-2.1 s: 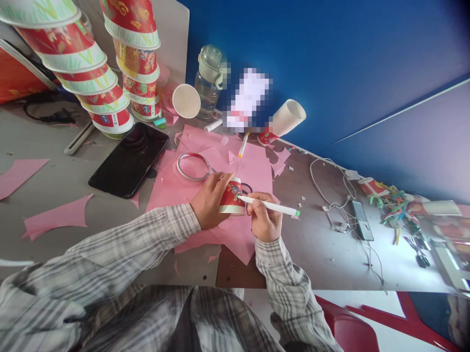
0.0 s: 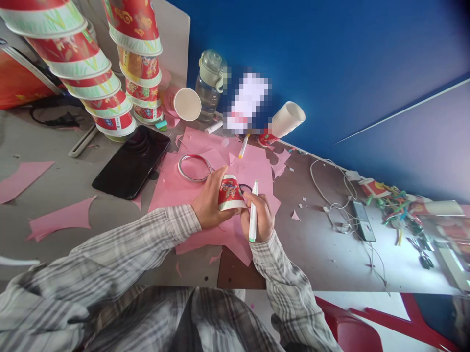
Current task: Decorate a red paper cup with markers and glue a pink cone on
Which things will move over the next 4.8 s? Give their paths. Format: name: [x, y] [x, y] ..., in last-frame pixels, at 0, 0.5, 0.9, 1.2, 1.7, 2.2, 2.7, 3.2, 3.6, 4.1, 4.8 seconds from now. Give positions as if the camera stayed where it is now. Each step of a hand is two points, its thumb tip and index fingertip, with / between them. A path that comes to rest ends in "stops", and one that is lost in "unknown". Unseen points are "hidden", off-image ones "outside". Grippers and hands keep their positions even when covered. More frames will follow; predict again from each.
white marker with green end: [253, 212] [273, 208] [272, 205] [270, 206] [268, 207] [268, 207] [268, 205] [269, 204] [268, 203] [269, 202] [271, 200]
right hand: [248, 209]/[245, 194] [268, 206]/[256, 197] [262, 206]/[249, 203] [258, 207]/[247, 205] [256, 208]/[244, 205] [256, 207]/[246, 205] [257, 206]/[247, 205] [259, 204]/[248, 204] [260, 203]/[249, 204] [263, 201]/[250, 205] [266, 197]/[254, 201]

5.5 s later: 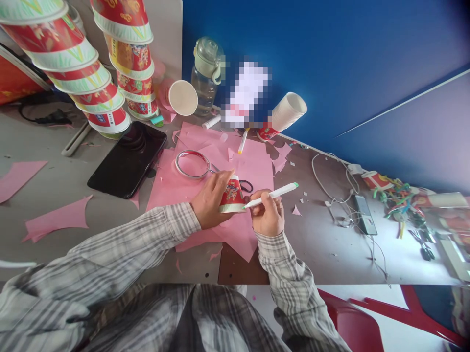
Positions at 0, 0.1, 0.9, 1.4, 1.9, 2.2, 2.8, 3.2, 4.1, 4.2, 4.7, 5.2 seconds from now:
white marker with green end: [271, 196] [270, 196] [268, 207] [258, 213] [259, 214] [274, 204] [276, 201] [274, 203] [273, 201] stops
right hand: [266, 193]/[254, 200] [264, 193]/[253, 201] [254, 204]/[256, 186] [252, 207]/[248, 192] [247, 210]/[247, 193] [268, 200]/[258, 189] [272, 197]/[254, 198] [270, 201]/[252, 201] [267, 198]/[252, 196] [267, 198]/[251, 196] [268, 198]/[251, 204] [266, 196]/[251, 195]

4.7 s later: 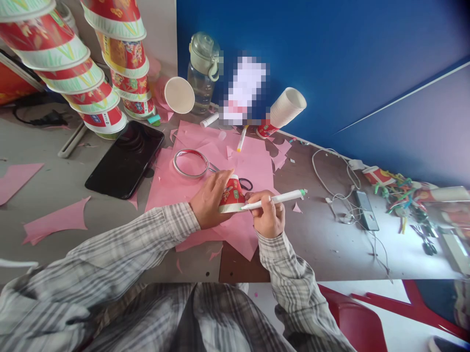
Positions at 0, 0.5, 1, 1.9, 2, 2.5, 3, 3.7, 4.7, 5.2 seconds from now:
right hand: [267, 196]/[250, 203] [265, 194]/[251, 193] [259, 196]/[247, 192] [262, 191]/[251, 190] [262, 191]/[251, 190] [263, 192]/[251, 194] [267, 197]/[254, 197] [257, 200]/[249, 199] [258, 199]/[249, 198] [260, 200]/[249, 203]

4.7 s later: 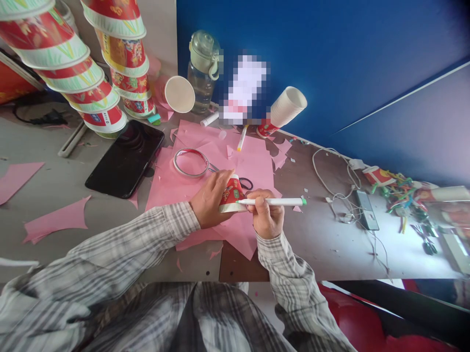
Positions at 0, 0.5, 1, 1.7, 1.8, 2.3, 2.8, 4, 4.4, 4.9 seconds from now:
white marker with green end: [272, 201] [273, 202] [275, 199] [276, 198] [276, 198] [275, 200] [281, 197] [260, 205] [254, 209] [251, 211]
left hand: [243, 210]/[236, 171] [242, 209]/[237, 172] [243, 210]/[237, 171] [242, 210]/[237, 172] [242, 210]/[237, 172] [242, 209]/[237, 172] [241, 210]/[236, 172] [242, 206]/[229, 164] stops
right hand: [259, 198]/[249, 197] [260, 199]/[250, 203] [265, 193]/[255, 197] [265, 193]/[255, 198] [266, 192]/[256, 196] [262, 196]/[252, 203] [275, 191]/[262, 182] [249, 197]/[251, 183] [249, 200]/[246, 186] [247, 202]/[241, 189]

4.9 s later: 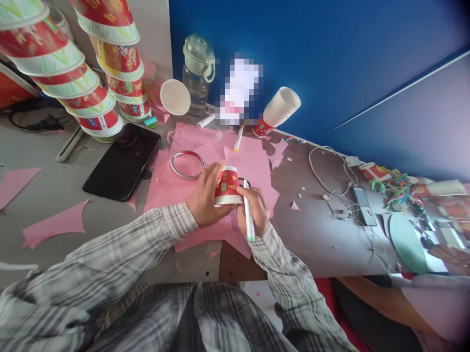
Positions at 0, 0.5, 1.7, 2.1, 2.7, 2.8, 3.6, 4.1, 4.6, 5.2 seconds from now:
white marker with green end: [248, 210] [247, 209] hidden [255, 210] [268, 196] [268, 196] [267, 195] [267, 194] [267, 193] [266, 202]

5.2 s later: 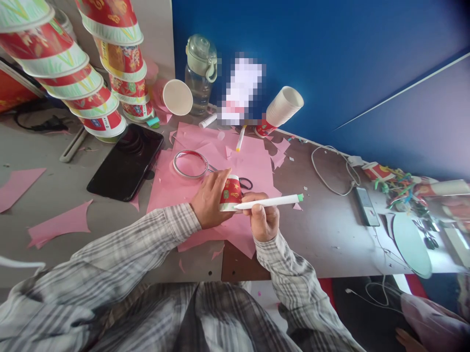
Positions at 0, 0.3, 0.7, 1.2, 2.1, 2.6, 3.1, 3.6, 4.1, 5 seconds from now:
white marker with green end: [269, 202] [264, 203] [266, 202] [266, 201] [269, 195] [271, 193] [273, 191] [276, 191] [270, 192] [280, 196]
right hand: [259, 206]/[244, 201] [252, 206]/[239, 201] [252, 202]/[242, 198] [252, 202]/[242, 199] [261, 196]/[248, 197] [263, 193]/[250, 195] [265, 192]/[251, 196] [269, 191]/[255, 195] [263, 191]/[251, 195] [269, 193]/[262, 182]

